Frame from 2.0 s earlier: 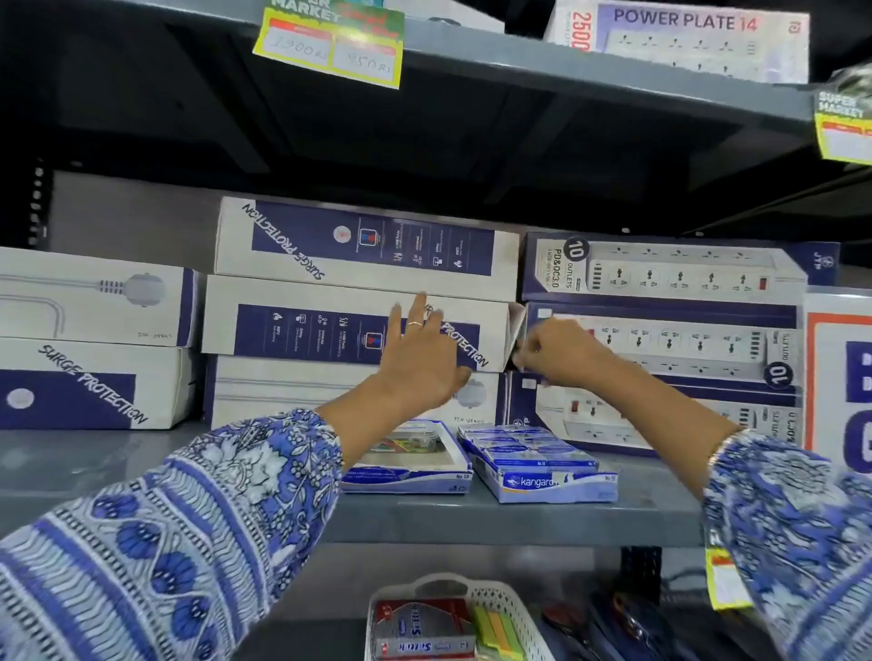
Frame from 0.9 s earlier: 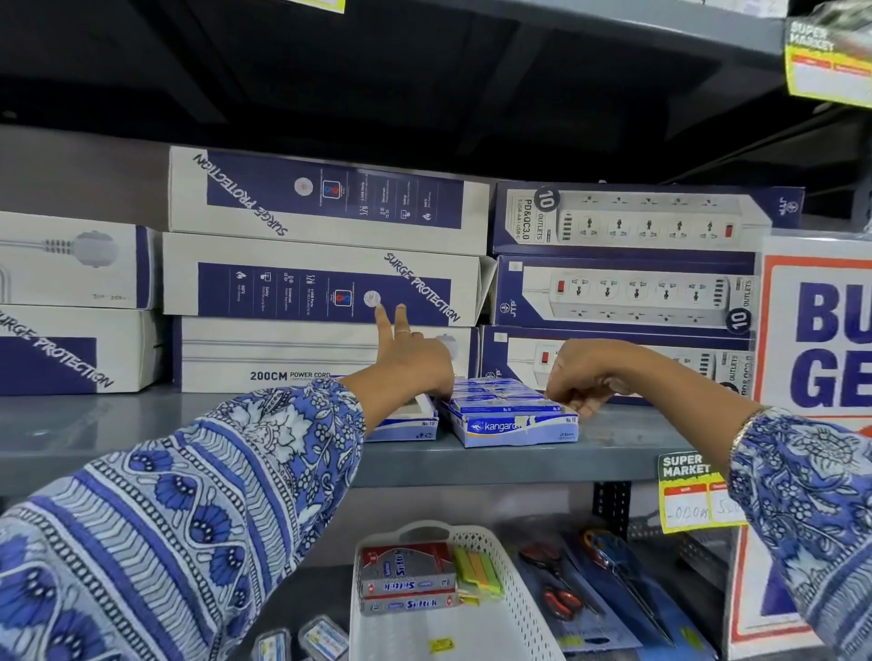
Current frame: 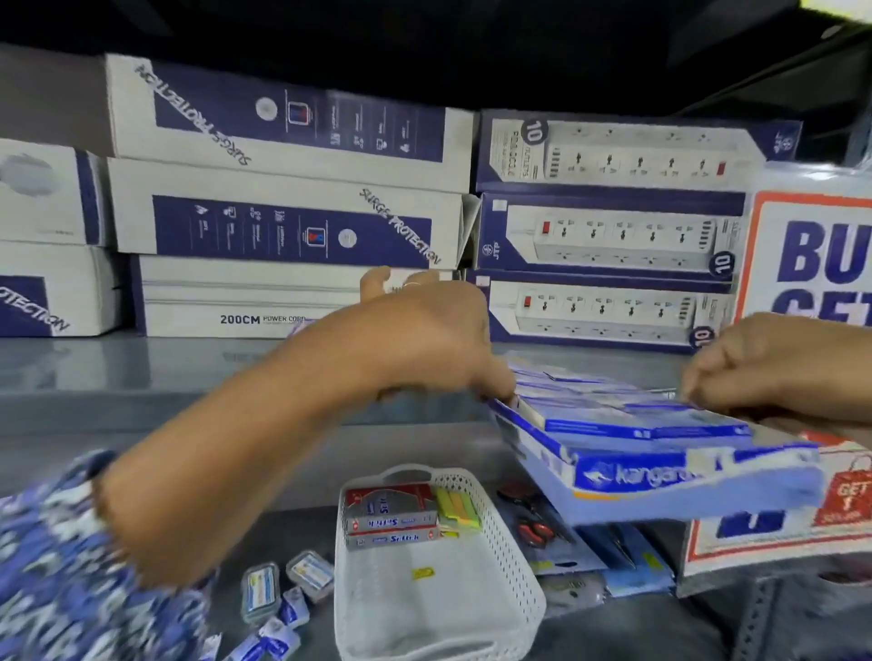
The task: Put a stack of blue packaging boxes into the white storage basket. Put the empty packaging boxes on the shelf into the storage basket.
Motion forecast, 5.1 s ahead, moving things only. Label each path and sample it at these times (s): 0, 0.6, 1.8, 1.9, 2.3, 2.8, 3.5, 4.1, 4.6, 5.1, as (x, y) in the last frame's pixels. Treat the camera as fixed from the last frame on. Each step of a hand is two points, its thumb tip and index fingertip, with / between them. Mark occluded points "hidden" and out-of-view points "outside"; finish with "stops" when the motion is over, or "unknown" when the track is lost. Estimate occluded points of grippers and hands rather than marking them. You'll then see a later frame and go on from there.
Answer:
blue Kangaro carton filled with staple boxes: (647, 443) (606, 628) (470, 586) (471, 588) (469, 592) (469, 591) (471, 593) (468, 586) stops
nearly empty blue cardboard tray: (362, 360) (362, 360) (362, 360) (362, 360) (362, 360) (362, 360) (362, 360) (362, 360) (362, 360) (335, 350)
left hand: (487, 375)/(454, 378) (468, 550)/(447, 565) (427, 575)/(421, 577) (424, 578)/(421, 581) (422, 578)/(421, 585) (427, 575)/(422, 587) (458, 622)/(438, 541) (457, 515)/(446, 477) (325, 304)/(293, 315) (295, 327)/(267, 328)
right hand: (676, 426)/(703, 440) (722, 633)/(758, 657) (513, 553)/(507, 536) (511, 559)/(505, 541) (510, 575)/(503, 551) (503, 575)/(497, 550) (502, 609)/(486, 549) (431, 501)/(422, 457) (398, 315)/(415, 326) (395, 338)/(404, 342)

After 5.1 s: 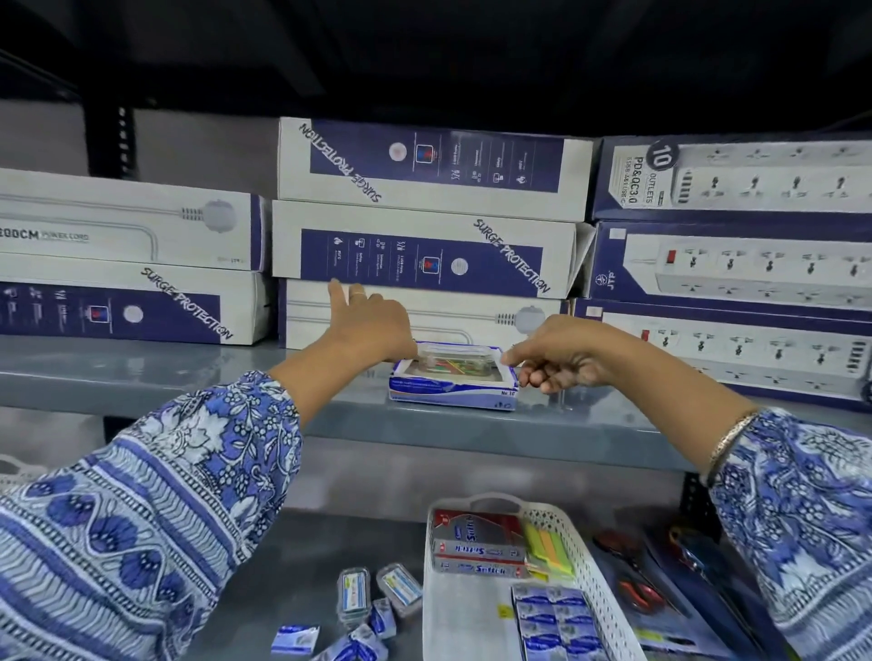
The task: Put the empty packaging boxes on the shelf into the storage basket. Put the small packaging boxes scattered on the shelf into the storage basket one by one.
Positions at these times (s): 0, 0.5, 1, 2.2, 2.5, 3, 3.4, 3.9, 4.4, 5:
nearly empty blue cardboard tray: (454, 376) (504, 425) (535, 581) (477, 633) (478, 642) (477, 640) (473, 635) stops
small blue staple box: (334, 651) (334, 651) (334, 651) (334, 651) (334, 651) (334, 651) (334, 651) (334, 651) outside (384, 590)
left hand: (410, 349)/(386, 349) (421, 381)/(379, 387) (426, 510)/(385, 517) (437, 602)/(428, 586) (436, 608)/(428, 579) (436, 613)/(429, 589) (416, 580)/(401, 561) (312, 638)/(270, 610) (316, 643)/(273, 611) (306, 649)/(272, 614)
right hand: (503, 365)/(514, 371) (554, 402)/(548, 411) (594, 536)/(570, 536) (512, 630)/(514, 632) (515, 644)/(519, 637) (523, 633)/(524, 619) (487, 583)/(489, 572) (363, 623)/(349, 619) (349, 650)/(335, 642) (400, 596)/(386, 570)

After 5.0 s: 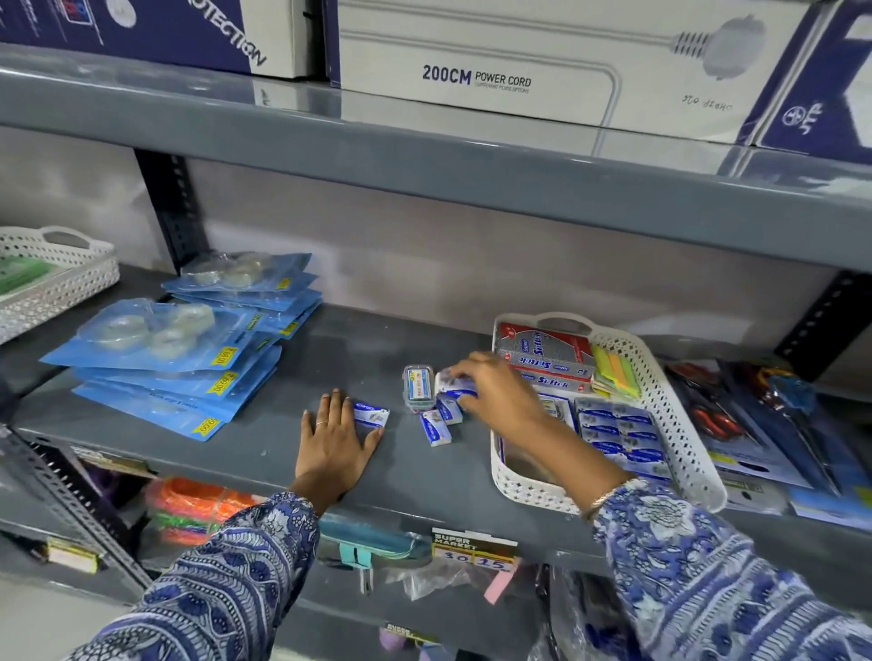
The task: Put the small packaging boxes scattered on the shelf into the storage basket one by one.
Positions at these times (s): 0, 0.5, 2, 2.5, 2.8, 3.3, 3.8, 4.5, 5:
small blue staple box: (456, 387) (642, 414) (606, 482) hidden hidden hidden hidden hidden hidden
small blue staple box: (369, 416) (369, 416) (369, 416) (369, 416) (364, 412) (403, 363) (561, 378) (643, 423) (636, 437)
left hand: (379, 423)/(345, 392) (375, 430)/(350, 416) (376, 431)/(351, 411) (380, 430)/(352, 421) (377, 429)/(353, 417) (380, 426)/(349, 406) (411, 421)/(382, 393) (425, 431)/(394, 399) (422, 434)/(392, 410)
right hand: (471, 394)/(457, 371) (640, 432)/(629, 406) (620, 483)/(606, 478) (450, 406)/(438, 407) (376, 413)/(370, 407) (404, 368)/(405, 361) (563, 385)/(566, 376) (640, 428)/(641, 416) (634, 445)/(634, 426)

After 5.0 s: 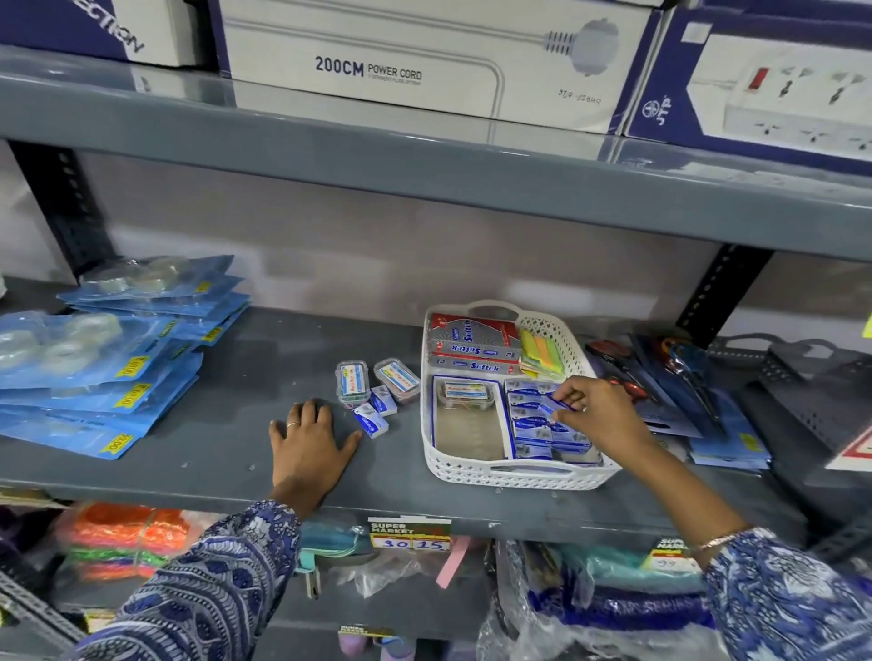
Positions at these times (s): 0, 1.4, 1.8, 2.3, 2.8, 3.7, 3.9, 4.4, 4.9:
small blue staple box: (553, 408) (570, 454) hidden hidden hidden hidden hidden hidden hidden
small blue staple box: (371, 421) (371, 421) (371, 421) (359, 417) (362, 412) (533, 408) (536, 438) (531, 449) hidden
right hand: (552, 415)/(553, 399) (590, 452)/(575, 455) (512, 392)/(498, 397) (359, 414)/(368, 388) (368, 406)/(372, 389) (540, 430)/(530, 411) (546, 455)/(533, 434) (541, 458)/(537, 453) (522, 409)/(516, 416)

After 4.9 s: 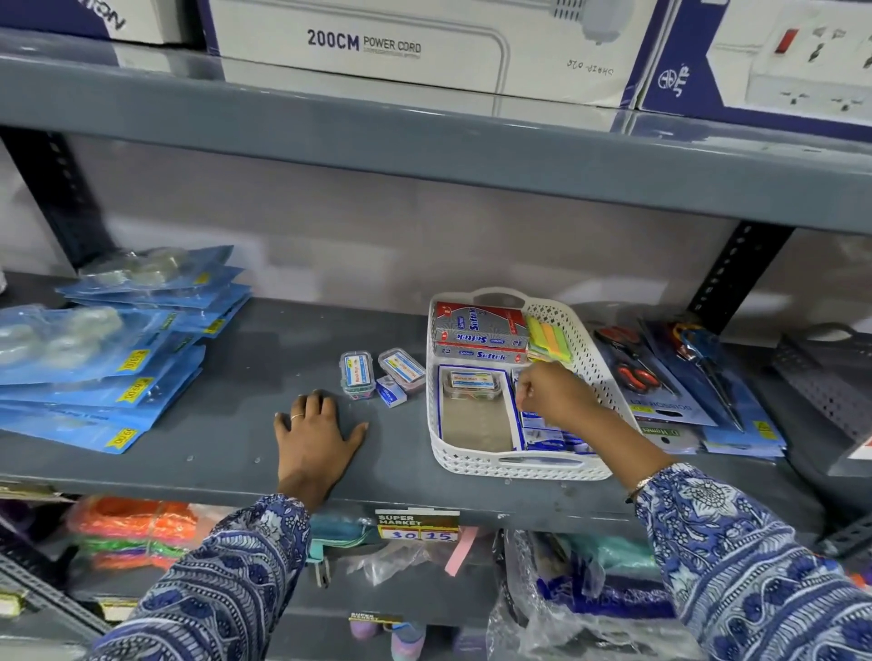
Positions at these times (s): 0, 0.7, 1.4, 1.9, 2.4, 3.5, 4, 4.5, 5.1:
small blue staple box: (391, 391) hidden hidden (380, 389) (504, 366) (581, 440) hidden hidden hidden
clear plastic case of paper clips: (357, 373) (357, 373) (357, 373) (357, 373) (357, 373) (357, 373) (357, 373) (352, 373) (359, 355)
right hand: (529, 398)/(523, 406) (380, 378)/(379, 364) (387, 380)/(386, 373) (384, 384)/(388, 367) (519, 376)/(509, 358) (593, 448)/(583, 438) (537, 382)/(531, 386) (347, 366)/(367, 353) (354, 356)/(382, 329)

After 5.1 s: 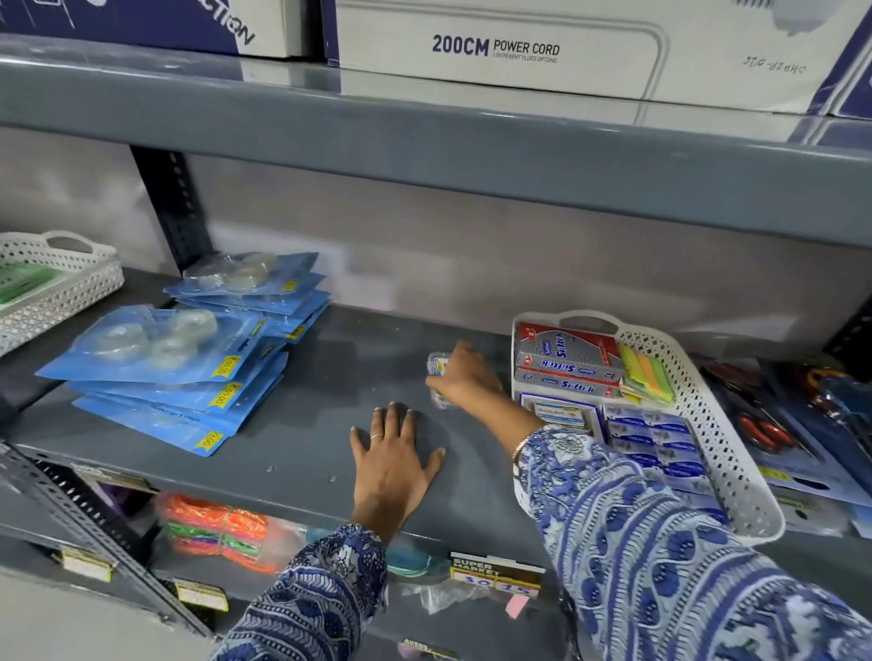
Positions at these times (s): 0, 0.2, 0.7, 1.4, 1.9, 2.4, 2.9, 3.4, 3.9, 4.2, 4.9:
clear plastic case of paper clips: (440, 377) (487, 360) (576, 430) (560, 448) (563, 442) stops
clear plastic case of paper clips: (484, 392) (484, 392) (484, 392) (484, 392) (484, 392) (470, 388) (532, 366) (556, 454) (558, 470) stops
left hand: (440, 441)/(409, 403) (441, 443)/(412, 407) (475, 455)/(452, 424) stops
right hand: (434, 378)/(463, 350) (478, 367)/(504, 346) (581, 449)/(573, 410) (577, 453)/(542, 417) (545, 406)/(536, 390) (467, 389)/(470, 370) (524, 374)/(522, 350) (555, 474)/(550, 440) (563, 495)/(541, 451) (563, 484)/(544, 452) (596, 492)/(588, 480)

